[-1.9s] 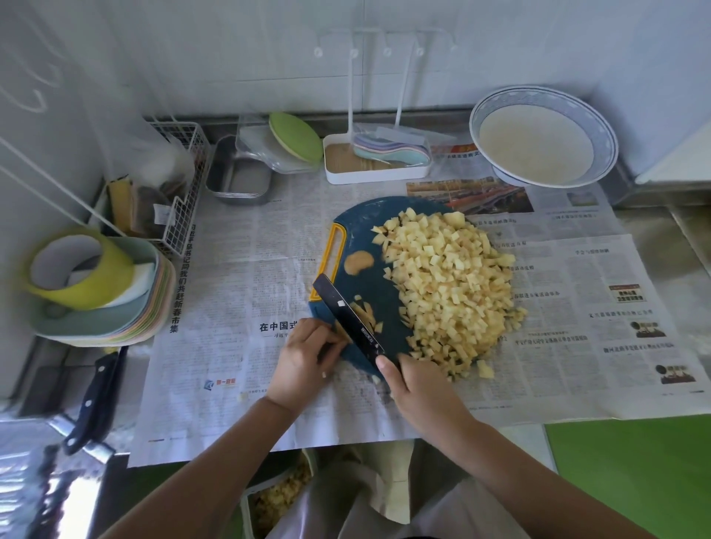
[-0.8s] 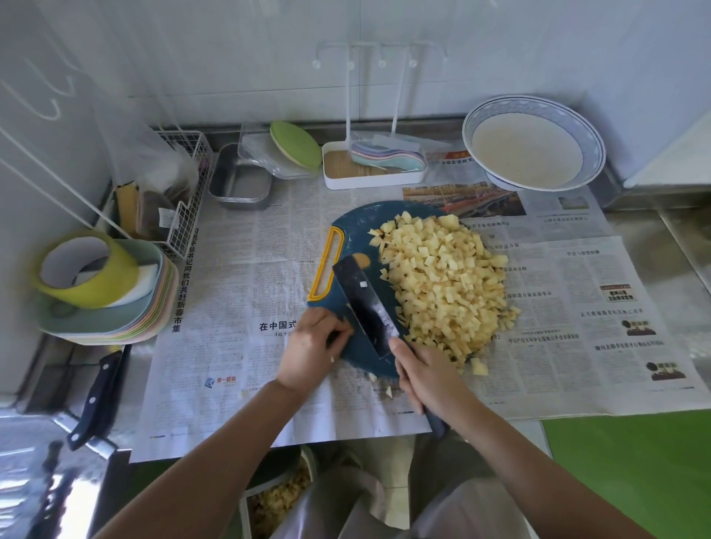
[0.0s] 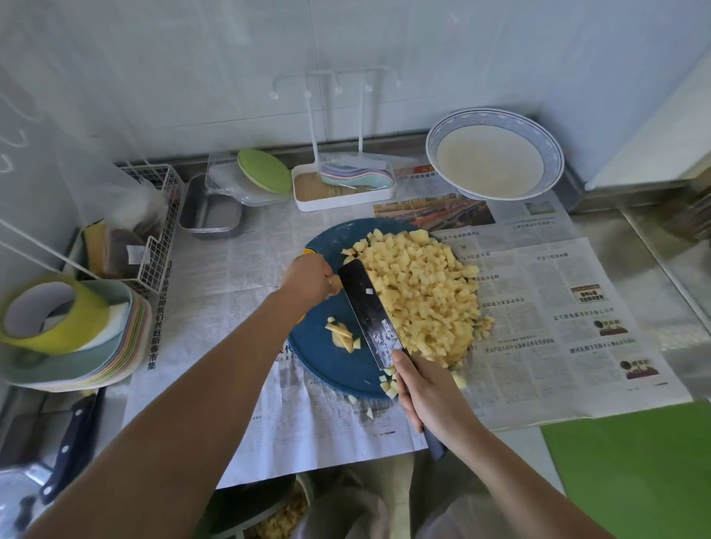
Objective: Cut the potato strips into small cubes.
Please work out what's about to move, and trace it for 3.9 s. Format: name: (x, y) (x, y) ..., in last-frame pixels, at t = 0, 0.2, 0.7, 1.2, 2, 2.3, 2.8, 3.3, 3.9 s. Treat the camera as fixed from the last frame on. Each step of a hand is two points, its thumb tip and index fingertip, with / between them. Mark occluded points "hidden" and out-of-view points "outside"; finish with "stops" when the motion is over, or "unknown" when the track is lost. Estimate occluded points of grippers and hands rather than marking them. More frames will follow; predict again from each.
black kitchen knife: (379, 330) (379, 334) (359, 346) (350, 356) (343, 360) (335, 367) (338, 359) (335, 358) (331, 364)
potato slice: (332, 284) (329, 288) (315, 355) (315, 354) (323, 359) stops
left hand: (333, 287)/(328, 283) (329, 290)/(318, 293) (318, 344)/(325, 342) (310, 352)/(302, 352) (325, 362)/(313, 365) (322, 362)/(313, 368) (320, 364)/(311, 368) (318, 362)/(311, 366) (316, 367)/(297, 365)
right hand: (392, 353)/(404, 395) (391, 356)/(398, 397) (374, 369)/(392, 405) (366, 383)/(382, 417) (363, 384)/(380, 405) (347, 390)/(367, 392) (359, 384)/(375, 416) (356, 388)/(368, 416) (348, 389)/(368, 396)

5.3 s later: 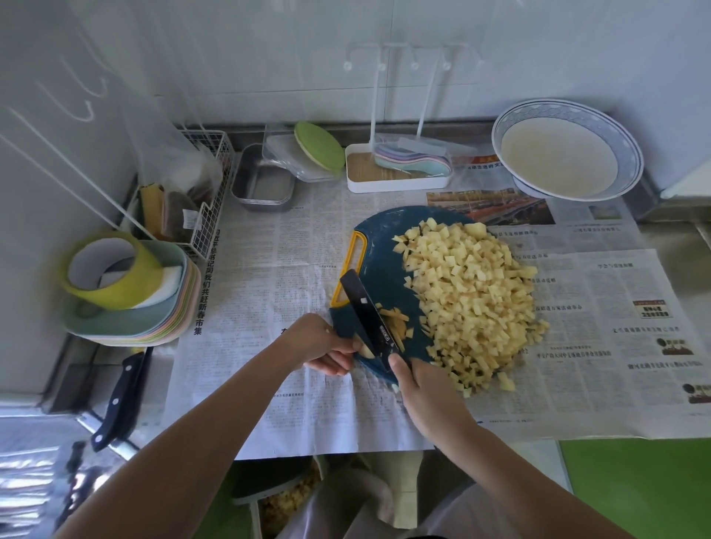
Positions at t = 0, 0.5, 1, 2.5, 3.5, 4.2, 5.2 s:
black kitchen knife: (375, 329) (367, 341) (360, 336) (435, 344) (417, 350) (415, 363) (411, 353)
bunch of potato strips: (394, 326) (394, 326) (394, 326) (394, 326) (383, 338) (375, 335) (381, 337)
left hand: (362, 351)/(350, 356) (354, 358)/(337, 349) (357, 358)/(342, 359) (361, 297)/(368, 275) (400, 345)/(382, 311) (377, 355)/(371, 320) (379, 342)/(373, 312)
right hand: (390, 354)/(396, 385) (391, 369)/(400, 394) (380, 360)/(394, 377) (455, 390)/(480, 417) (427, 386)/(432, 412) (417, 396)/(423, 418) (422, 387)/(427, 416)

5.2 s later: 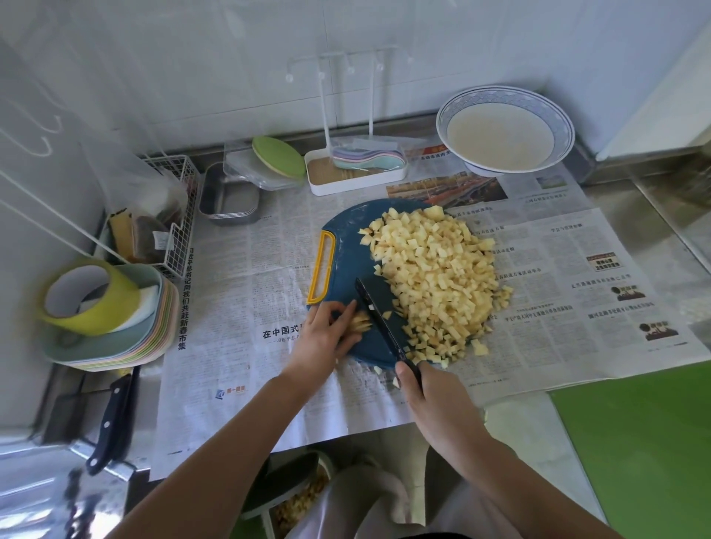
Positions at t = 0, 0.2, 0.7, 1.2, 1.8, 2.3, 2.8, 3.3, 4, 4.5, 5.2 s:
black kitchen knife: (386, 332) (387, 329) (383, 325) (376, 333) (386, 319) (372, 330) (371, 319) (361, 330) (360, 319) (358, 325) (353, 323)
bunch of potato strips: (358, 323) (359, 321) (360, 323) (361, 324) (357, 326) (356, 326) (356, 329) (350, 333) stops
left hand: (356, 329)/(349, 303) (359, 328)/(346, 306) (353, 334)/(345, 310) (347, 344)/(347, 312) (334, 355)/(342, 310) (334, 356)/(340, 312) (344, 337)/(344, 313) (346, 335)/(344, 326) (344, 332)/(345, 331) (335, 332)/(332, 327) (337, 337)/(337, 337)
right hand: (399, 361)/(408, 389) (397, 357)/(409, 381) (393, 356)/(410, 381) (384, 358)/(397, 373) (393, 349)/(398, 378) (383, 359)/(394, 385) (381, 344)/(387, 375) (375, 360)/(383, 387) (369, 341)/(378, 371) (372, 354)/(384, 381) (366, 348)/(382, 368)

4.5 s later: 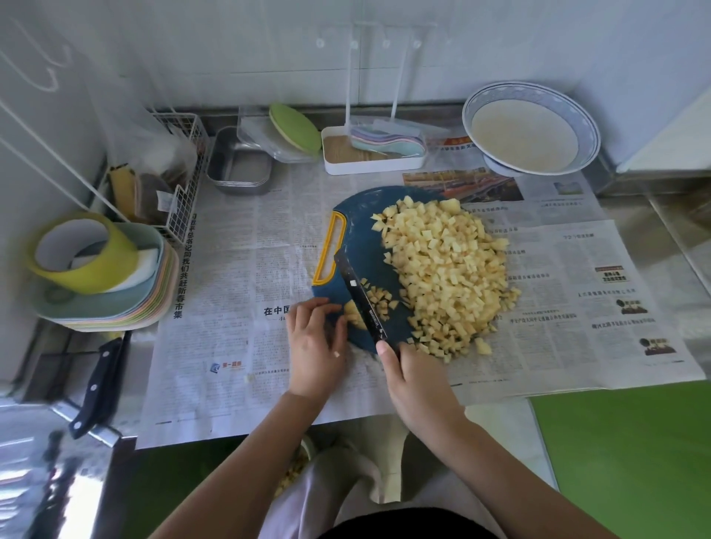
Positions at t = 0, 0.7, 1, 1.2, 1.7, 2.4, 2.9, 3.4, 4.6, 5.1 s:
black kitchen knife: (367, 311) (360, 309) (376, 310) (379, 312) (361, 329) (396, 301) (447, 254) (476, 245) (462, 219) (549, 226)
left hand: (340, 316)/(337, 310) (340, 321)/(340, 321) (343, 323)/(339, 325) (343, 322)/(340, 321) (341, 325)/(339, 327) (349, 310)/(348, 293) (385, 276)/(376, 255) (384, 225)/(415, 211) (450, 269)/(474, 205) (463, 276)/(402, 253)
right hand: (379, 342)/(387, 370) (371, 335)/(384, 356) (385, 339)/(394, 375) (388, 345)/(396, 374) (368, 351)/(381, 363) (404, 320)/(415, 363) (456, 270)/(463, 311) (508, 297)/(533, 278) (485, 230)/(491, 233) (568, 253)/(584, 263)

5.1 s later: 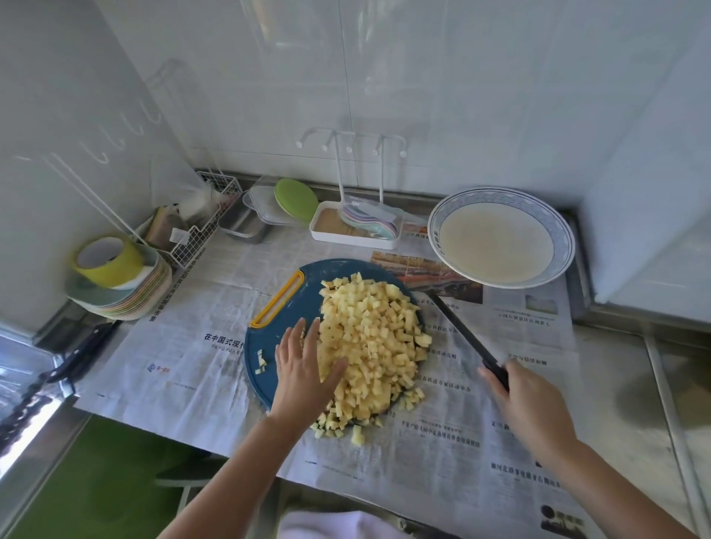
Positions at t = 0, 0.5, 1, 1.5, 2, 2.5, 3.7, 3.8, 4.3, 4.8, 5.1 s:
black kitchen knife: (469, 337) (436, 320) (388, 315) (362, 315) (361, 308) (392, 254) (552, 215) (551, 217) (526, 231) (521, 242) (514, 244)
white bowl with blue patterned rim: (501, 238) (501, 238) (501, 238) (501, 238) (501, 238) (501, 238) (501, 238) (501, 238) (501, 238) (519, 241) (518, 240)
handful of diced potato: hidden (374, 307) (355, 298) (334, 300) (333, 289) (361, 235) (504, 240) (504, 240) (504, 240) (498, 249) (501, 254)
left hand: (345, 357)/(316, 320) (358, 317)/(322, 290) (374, 298)/(344, 275) (348, 295)/(332, 281) (346, 291)/(333, 273) (372, 236)/(360, 220) (501, 222)/(495, 200) (494, 222)/(496, 211) (449, 228)/(424, 205) (462, 257)/(476, 260) (442, 260)/(438, 226)
right hand: (478, 371)/(498, 388) (450, 343)/(447, 362) (403, 334)/(404, 359) (372, 336)/(377, 362) (371, 333)/(374, 362) (402, 280)/(397, 309) (563, 226)/(549, 258) (562, 230)/(550, 259) (537, 247)/(530, 275) (532, 259)/(524, 286) (524, 262)/(520, 289)

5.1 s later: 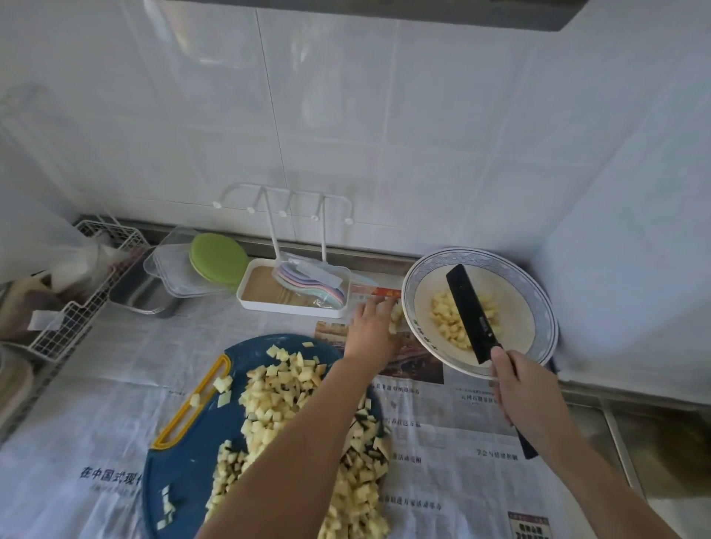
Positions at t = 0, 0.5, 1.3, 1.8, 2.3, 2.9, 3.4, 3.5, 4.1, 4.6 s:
black kitchen knife: (478, 327) (477, 320) (481, 319) (511, 311) (536, 316) (526, 342) (524, 334) (530, 337) (514, 376) (401, 509)
white bowl with blue patterned rim: (479, 313) (479, 313) (479, 313) (479, 313) (476, 317) (497, 418) stops
handful of diced potato: (455, 319) (455, 319) (455, 319) (455, 319) (461, 323) (479, 413) stops
few potato cubes: (396, 316) (386, 313) (370, 309) hidden hidden hidden hidden hidden hidden hidden
left hand: (397, 332)/(390, 291) (414, 331)/(415, 312) (375, 305)/(371, 313) (449, 286)/(448, 287) (405, 323)/(414, 319) (409, 314)/(407, 309) (417, 282)/(419, 280) (437, 294)/(443, 285) (397, 364)/(405, 349) (291, 394)/(300, 383)
right hand: (491, 350)/(489, 382) (489, 346)/(483, 375) (495, 345)/(490, 375) (524, 335)/(515, 361) (553, 339)/(552, 374) (543, 369)/(550, 402) (542, 368)/(550, 396) (546, 371)/(550, 398) (536, 421)/(531, 449) outside

